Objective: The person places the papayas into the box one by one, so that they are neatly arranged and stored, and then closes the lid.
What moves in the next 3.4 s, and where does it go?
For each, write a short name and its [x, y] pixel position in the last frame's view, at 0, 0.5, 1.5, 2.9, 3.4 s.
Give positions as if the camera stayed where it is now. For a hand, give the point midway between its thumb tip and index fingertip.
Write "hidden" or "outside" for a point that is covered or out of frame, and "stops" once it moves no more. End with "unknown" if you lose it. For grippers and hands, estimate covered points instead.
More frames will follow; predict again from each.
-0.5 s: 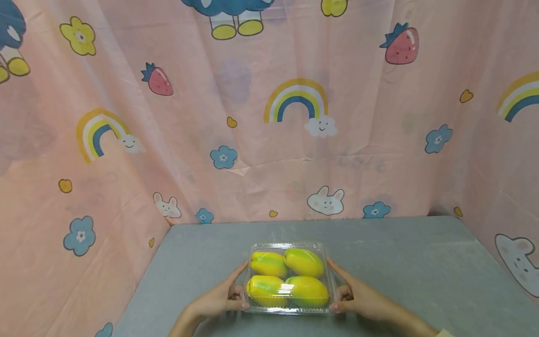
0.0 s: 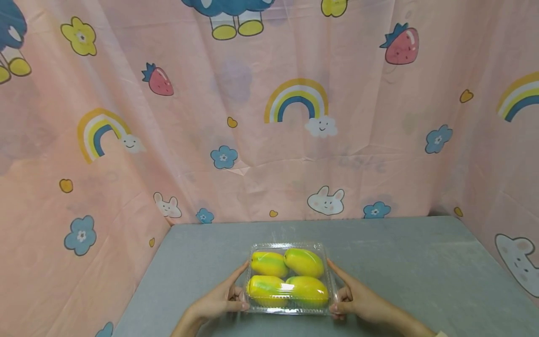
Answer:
clear plastic box of papayas: [288, 279] [288, 279] [288, 278] [288, 265] [288, 253]
left hand: [258, 281] [257, 281] [257, 281] [260, 269] [264, 255]
right hand: [335, 281] [335, 280] [337, 281] [331, 267] [327, 255]

